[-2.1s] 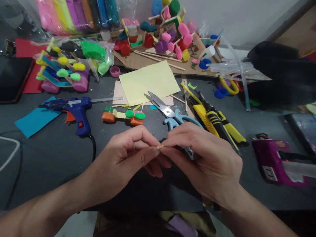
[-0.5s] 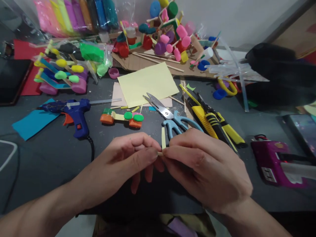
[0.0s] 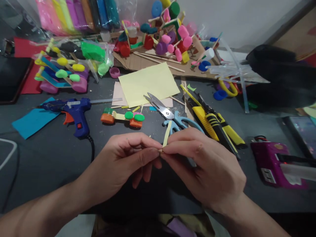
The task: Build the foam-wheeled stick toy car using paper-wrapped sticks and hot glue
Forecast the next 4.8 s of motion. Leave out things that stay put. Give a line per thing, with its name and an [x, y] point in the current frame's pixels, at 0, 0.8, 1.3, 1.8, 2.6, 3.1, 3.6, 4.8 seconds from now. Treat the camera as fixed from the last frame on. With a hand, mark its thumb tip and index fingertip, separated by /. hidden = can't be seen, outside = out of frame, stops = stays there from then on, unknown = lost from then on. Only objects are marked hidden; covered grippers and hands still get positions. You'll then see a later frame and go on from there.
left hand: [163, 148]/[165, 153] [165, 153]/[157, 156] [163, 150]/[160, 158] [162, 147]/[160, 155] [164, 151]/[160, 156] [167, 153]/[160, 160] [161, 158]/[162, 159] [158, 157]/[161, 161]
right hand: [164, 152]/[163, 156] [159, 153]/[164, 161] [158, 154]/[163, 159] [157, 154]/[159, 158] [157, 153]/[163, 153] [159, 154]/[167, 152] [160, 150]/[169, 151] [166, 144]/[168, 151]

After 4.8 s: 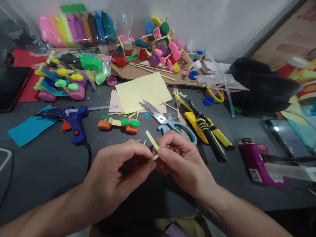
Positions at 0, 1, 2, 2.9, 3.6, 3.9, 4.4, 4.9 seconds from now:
wooden stick wrapped with yellow paper strip: [156, 154] [152, 153] [150, 147] [149, 152] [150, 152] [149, 150] [148, 153] [150, 151]
left hand: [152, 160]/[154, 164] [154, 161]/[156, 158] [148, 155]/[148, 163] [149, 154]/[145, 167] [148, 158]/[150, 169] [148, 155]/[149, 168] [147, 154]/[152, 156] [146, 151]/[151, 157]
right hand: [157, 148]/[160, 154] [150, 145]/[158, 154] [149, 144]/[155, 154] [145, 154]/[150, 155] [146, 151]/[156, 157] [147, 150]/[155, 156] [146, 148]/[158, 155] [153, 142]/[155, 157]

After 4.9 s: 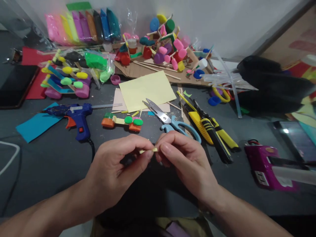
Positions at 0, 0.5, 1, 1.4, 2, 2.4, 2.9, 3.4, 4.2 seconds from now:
right hand: [157, 141]/[159, 156] [152, 147]/[160, 156] [150, 147]/[161, 156] [152, 154]/[155, 149] [151, 153]/[160, 151] [156, 146]/[156, 152] [159, 153]/[149, 150] [158, 152]/[152, 150] [159, 153]/[151, 156]

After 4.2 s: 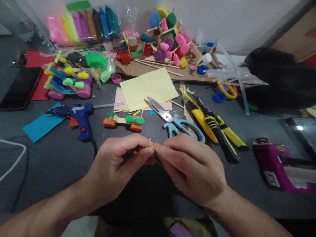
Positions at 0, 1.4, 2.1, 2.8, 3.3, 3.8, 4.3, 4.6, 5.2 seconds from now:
wooden stick wrapped with yellow paper strip: [153, 150] [154, 150] [153, 147] [155, 148] [157, 154] [158, 154] [156, 155] [155, 155] [154, 153]
left hand: [152, 148]/[155, 158] [156, 149]/[159, 158] [156, 146]/[157, 156] [156, 149]/[159, 156] [156, 156]/[159, 165] [158, 154]/[162, 158] [159, 153]/[155, 156] [157, 153]/[154, 156] [156, 153]/[152, 158]
right hand: [160, 152]/[153, 156] [160, 150]/[154, 151] [165, 148]/[154, 150] [158, 149]/[155, 149] [157, 152]/[159, 157] [159, 152]/[163, 157] [157, 153]/[158, 158] [157, 153]/[155, 158] [157, 152]/[156, 157]

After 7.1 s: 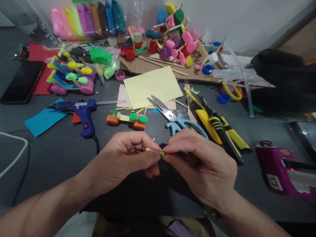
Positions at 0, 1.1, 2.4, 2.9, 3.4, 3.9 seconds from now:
wooden stick wrapped with yellow paper strip: [159, 152] [159, 155] [156, 152] [133, 143] hidden hidden
blue hot glue gun: [81, 111] [81, 111] [81, 111] [81, 111] [73, 100] [66, 92]
left hand: [165, 152]/[160, 156] [161, 157]/[165, 165] [161, 153]/[160, 160] [142, 147]/[142, 152] unknown
right hand: [163, 150]/[163, 156] [166, 153]/[166, 159] [177, 134]/[175, 144] [172, 128]/[168, 121] unknown

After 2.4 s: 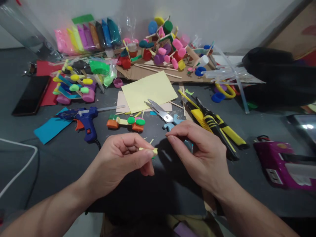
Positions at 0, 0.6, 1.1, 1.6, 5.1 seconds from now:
wooden stick wrapped with yellow paper strip: [151, 151] [129, 142] hidden hidden [115, 124]
blue hot glue gun: [84, 117] [84, 117] [90, 109] [95, 101] hidden
left hand: [156, 152]/[155, 157] [136, 146]/[136, 149] unknown
right hand: [171, 134]/[169, 143] [165, 128]/[162, 122] unknown

